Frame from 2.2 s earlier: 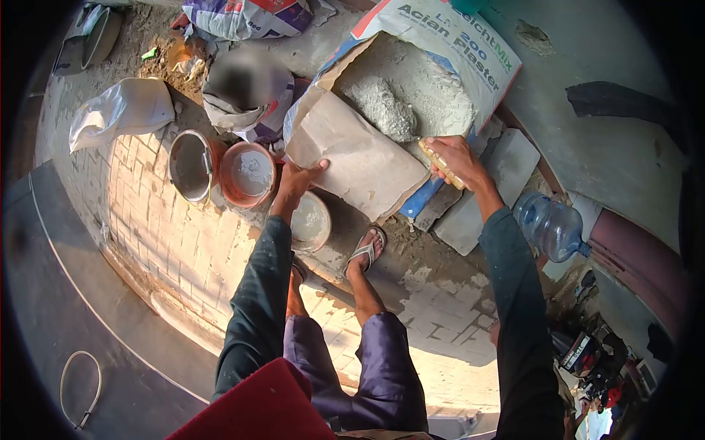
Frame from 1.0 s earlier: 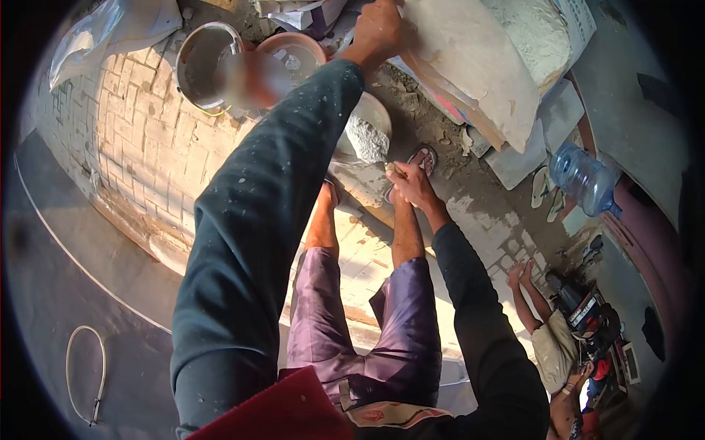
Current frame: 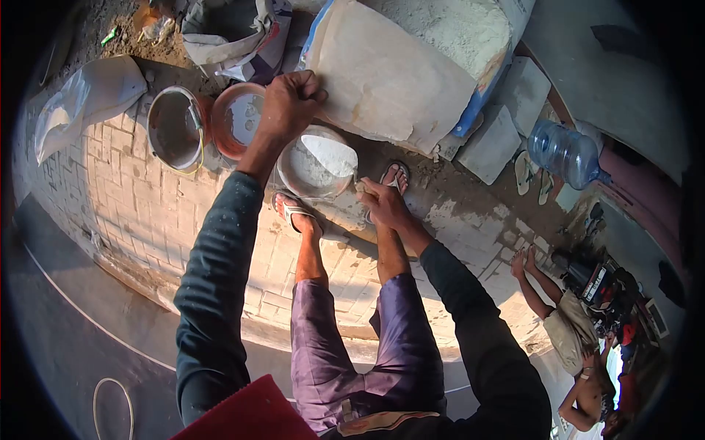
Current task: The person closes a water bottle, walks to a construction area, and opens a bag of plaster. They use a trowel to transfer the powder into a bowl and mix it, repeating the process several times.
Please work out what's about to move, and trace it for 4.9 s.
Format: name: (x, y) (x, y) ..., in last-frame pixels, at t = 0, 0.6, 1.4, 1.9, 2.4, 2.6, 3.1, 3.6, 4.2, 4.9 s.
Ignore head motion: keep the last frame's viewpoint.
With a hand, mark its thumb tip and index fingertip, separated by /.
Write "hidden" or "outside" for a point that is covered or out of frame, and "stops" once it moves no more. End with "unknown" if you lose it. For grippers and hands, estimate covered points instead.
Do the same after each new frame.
wooden-handled trowel: (344, 167) (481, 108) (423, 42) (482, 43) (436, 152) (374, 171) (335, 172) (331, 160) (425, 167) (519, 49)
paper sack of Acian plaster with torn flap: (416, 64) (413, 42) (412, 36) (416, 43) (413, 52) (413, 52) (413, 52) (413, 52) (435, 18) (429, 18)
left hand: (321, 93)/(297, 94) (299, 150)/(280, 153) (300, 148)/(302, 145) (309, 138)/(300, 128) (311, 148)/(297, 121) (290, 202)/(273, 181) (299, 316)/(284, 305) (312, 315)/(289, 301) (369, 28)/outside (334, 117)/(344, 111)
right hand: (360, 194)/(364, 177) (516, 157)/(506, 134) (444, 44)/(438, 48) (510, 58)/(497, 57) (471, 177)/(459, 160) (404, 192)/(400, 177) (345, 182)/(349, 175) (344, 182)/(346, 169) (445, 207)/(436, 191) (537, 72)/(536, 57)

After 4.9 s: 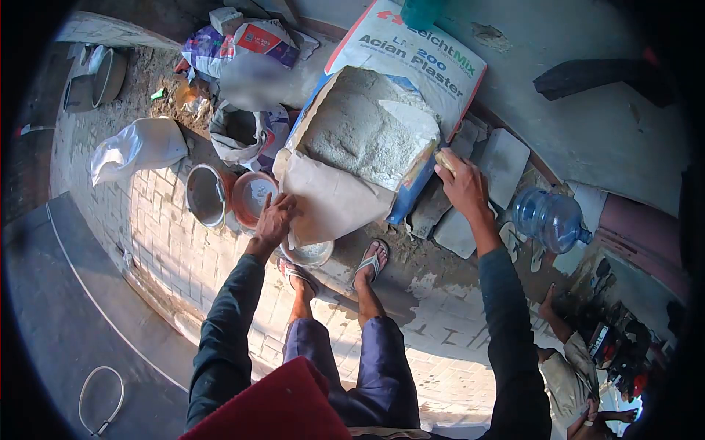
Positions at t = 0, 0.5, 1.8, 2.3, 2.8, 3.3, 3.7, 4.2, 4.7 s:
wooden-handled trowel: (425, 146) (377, 128) (387, 151) (348, 203) (316, 245) (316, 241) (307, 241) (379, 142) (374, 128)
paper sack of Acian plaster with torn flap: (380, 121) (371, 127) (379, 141) stops
left hand: (292, 215)/(300, 210) (287, 220)/(294, 215) (289, 219)/(308, 195) (364, 252)/(358, 218) (285, 324)/(276, 307) (279, 341)/(268, 327) (276, 339)/(265, 325) (286, 325)/(274, 308) (314, 344)/(297, 333)
right hand: (441, 163)/(447, 146) (394, 144)/(397, 130) (404, 151)/(406, 152) (360, 208)/(365, 204) (323, 252)/(329, 250) (323, 251)/(329, 243) (317, 255)/(322, 244) (383, 172)/(395, 158) (391, 145)/(393, 129)

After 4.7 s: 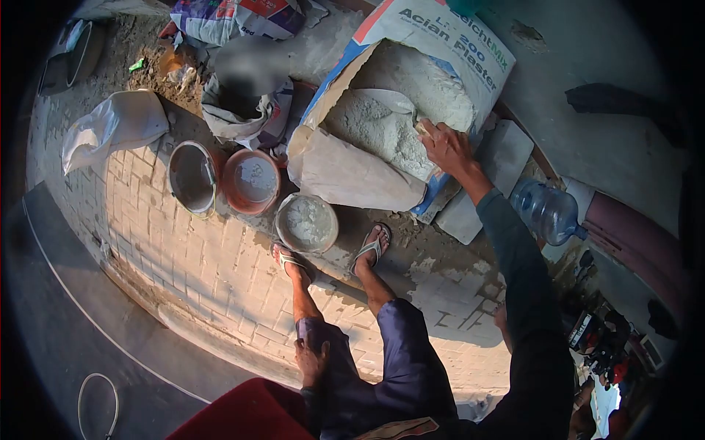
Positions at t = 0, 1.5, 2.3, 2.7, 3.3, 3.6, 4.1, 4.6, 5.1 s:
wooden-handled trowel: (407, 111) (424, 137) (322, 237) (320, 234) (320, 229) (349, 220) (454, 115) (422, 148) (441, 107)
left hand: (328, 341)/(307, 330) (320, 337)/(302, 323) (291, 345)/(275, 333) (290, 349)/(276, 337) (291, 347)/(277, 333) (294, 344)/(279, 330) (323, 339)/(306, 328) (326, 336)/(308, 326) (328, 338)/(312, 329)
right hand: (425, 132)/(427, 114) (450, 150)/(445, 145) (333, 249)/(338, 245) (326, 241)/(335, 233) (331, 248)/(336, 237) (359, 256)/(368, 237) (456, 143)/(465, 132) (420, 171)/(429, 168) (441, 133)/(450, 124)

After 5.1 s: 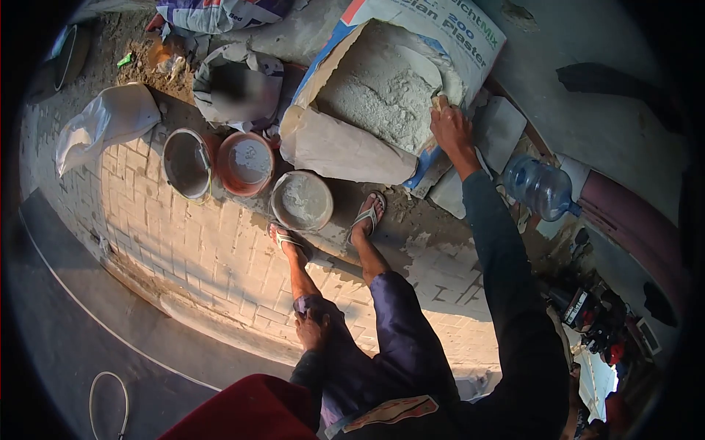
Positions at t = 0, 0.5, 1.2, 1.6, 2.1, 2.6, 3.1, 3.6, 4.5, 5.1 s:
wooden-handled trowel: (431, 84) (394, 66) (386, 120) (418, 112) (347, 199) (316, 208) (312, 203) (325, 200) (385, 110) (386, 113)
left hand: (327, 314)/(311, 306) (326, 313)/(309, 306) (325, 312)/(311, 305) (320, 312)/(308, 304) (303, 316)/(290, 306) (293, 321)/(281, 310) (296, 321)/(283, 310) (305, 317)/(291, 306) (323, 310)/(309, 301) (321, 310)/(308, 302)
right hand: (431, 108)/(440, 100) (406, 89)/(412, 79) (403, 123)/(402, 124) (439, 122)/(435, 118) (366, 213)/(369, 201) (320, 219)/(328, 210) (320, 227)/(323, 209) (342, 228)/(348, 210) (410, 128)/(405, 109) (404, 125)/(407, 112)

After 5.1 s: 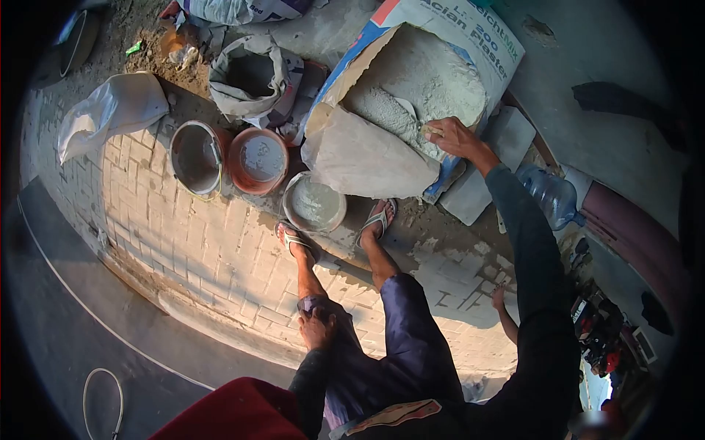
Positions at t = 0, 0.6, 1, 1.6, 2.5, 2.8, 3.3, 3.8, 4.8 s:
wooden-handled trowel: (411, 118) (430, 118) (441, 149) (324, 236) (324, 206) (326, 210) (343, 212) (427, 66) (418, 124)
left hand: (333, 314)/(320, 305) (331, 314)/(318, 305) (318, 314)/(305, 306) (308, 321)/(294, 311) (305, 323)/(293, 313) (305, 323)/(293, 313) (314, 319)/(300, 307) (334, 313)/(319, 304) (342, 316)/(328, 309)
right hand: (428, 131)/(431, 118) (450, 129)/(446, 126) (467, 163)/(461, 155) (344, 247)/(347, 250) (336, 229)/(338, 213) (338, 234)/(339, 217) (364, 242)/(366, 224) (437, 97)/(444, 81) (436, 136)/(437, 123)

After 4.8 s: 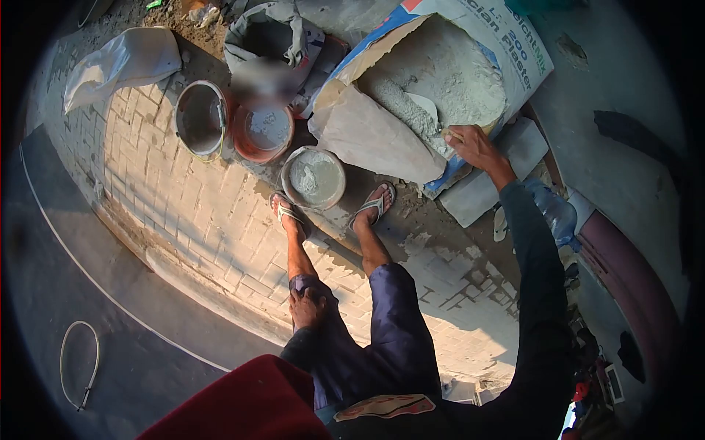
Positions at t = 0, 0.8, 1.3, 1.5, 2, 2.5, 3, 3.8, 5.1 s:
wooden-handled trowel: (432, 118) (462, 108) (389, 184) (336, 201) (324, 184) (327, 190) (368, 181) (433, 100) (447, 113)
left hand: (323, 297)/(311, 288) (314, 293)/(304, 282) (296, 292)/(286, 280) (289, 294)/(276, 282) (284, 299)/(273, 286) (285, 299)/(274, 286) (296, 294)/(282, 281) (321, 292)/(309, 282) (315, 291)/(303, 281)
right hand: (448, 133)/(452, 120) (488, 126)/(480, 125) (417, 200)/(413, 194) (356, 211)/(355, 209) (328, 206)/(336, 193) (334, 212)/(338, 196) (379, 218)/(388, 201) (455, 119)/(458, 106) (472, 132)/(466, 128)

